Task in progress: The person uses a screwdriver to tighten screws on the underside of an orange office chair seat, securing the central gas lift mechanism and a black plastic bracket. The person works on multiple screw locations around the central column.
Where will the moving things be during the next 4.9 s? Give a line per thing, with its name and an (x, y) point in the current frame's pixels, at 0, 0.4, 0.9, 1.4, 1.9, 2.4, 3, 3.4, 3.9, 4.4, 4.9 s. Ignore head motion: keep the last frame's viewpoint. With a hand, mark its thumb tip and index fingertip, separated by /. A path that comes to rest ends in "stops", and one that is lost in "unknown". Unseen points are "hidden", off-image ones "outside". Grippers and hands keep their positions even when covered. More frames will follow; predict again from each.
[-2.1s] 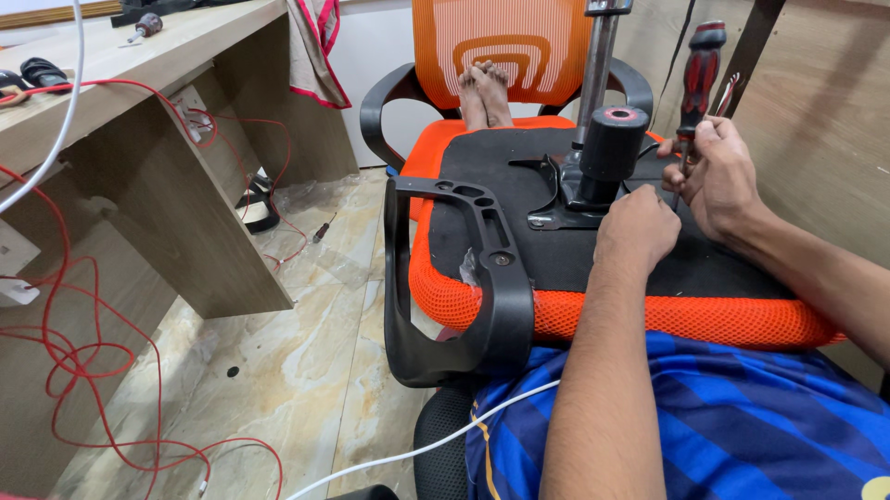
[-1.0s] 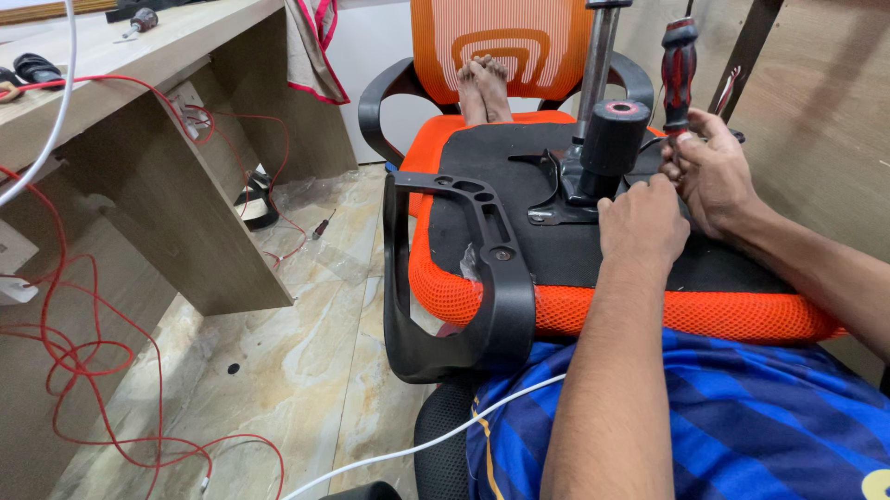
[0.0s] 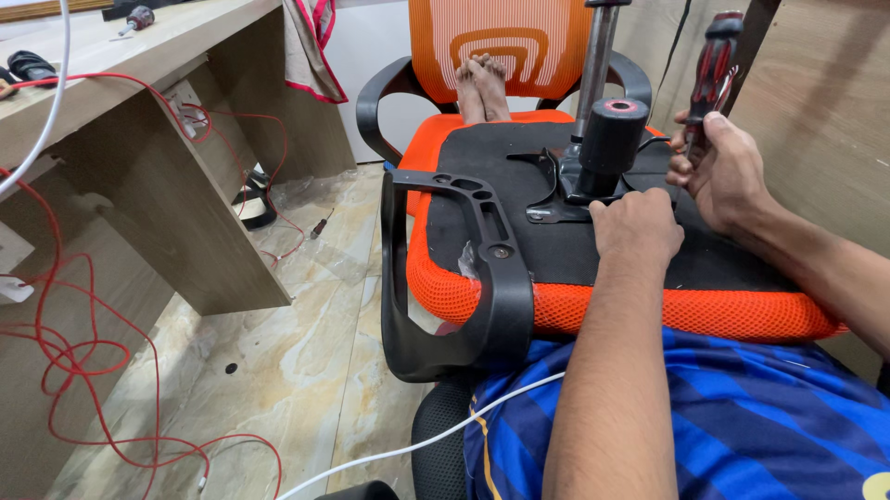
red and black screwdriver: (702, 103) (694, 101) (692, 99) (686, 98) (686, 100) (690, 99) (688, 98) (696, 98) (684, 98) (697, 96) (685, 98)
left hand: (671, 231)/(662, 221) (670, 231)/(663, 223) (671, 233)/(664, 221) (661, 215)/(653, 206) (668, 214)/(650, 202) (669, 216)/(654, 209) (676, 218)/(662, 204) (677, 218)/(657, 207) (677, 218)/(654, 204) (682, 217)/(665, 206) (673, 219)/(664, 208)
right hand: (714, 113)/(685, 119) (709, 114)/(687, 120) (693, 117)/(699, 113) (686, 121)/(670, 125) (698, 120)/(683, 120) (700, 120)/(698, 111) (690, 123)/(687, 116) (697, 119)/(695, 117) (698, 119)/(685, 120) (698, 114)/(692, 113) (683, 128)/(692, 115)

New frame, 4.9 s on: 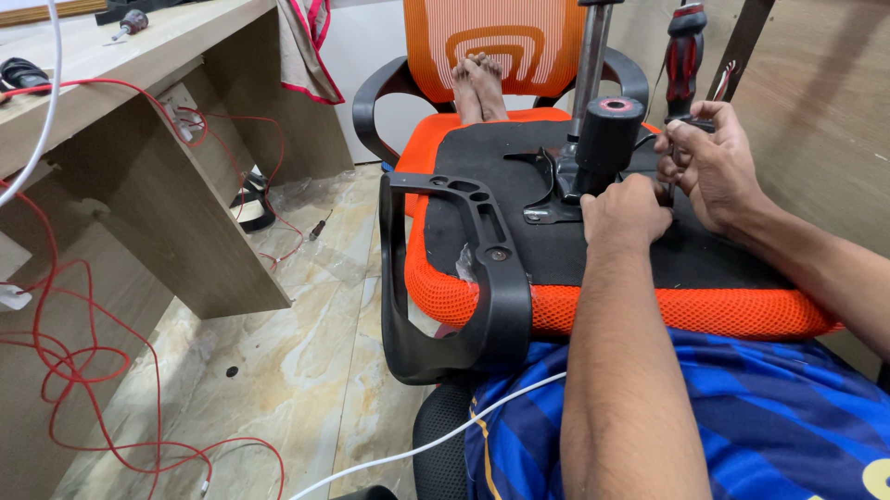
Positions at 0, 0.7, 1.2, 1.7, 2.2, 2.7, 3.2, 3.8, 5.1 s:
right hand: (678, 125)/(687, 111) (679, 123)/(687, 112) (693, 120)/(680, 116) (699, 115)/(677, 113) (685, 115)/(694, 103) (696, 118)/(677, 120) (688, 115)/(686, 108) (692, 120)/(684, 115) (693, 112)/(676, 114)

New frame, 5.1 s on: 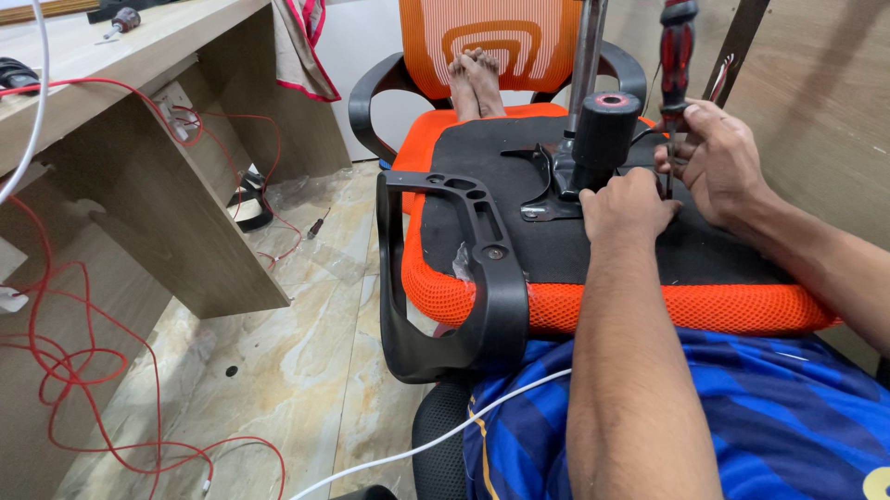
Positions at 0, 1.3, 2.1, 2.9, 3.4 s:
red and black screwdriver: (673, 86) (685, 174) (686, 178) stops
left hand: (678, 212)/(653, 198) (654, 203)/(651, 194) (651, 200)/(646, 197) (658, 196)/(642, 199) (657, 196)/(647, 200)
right hand: (692, 107)/(674, 109) (672, 194)/(681, 184) (672, 205)/(683, 188) (676, 207)/(683, 188) (675, 206)/(669, 189)

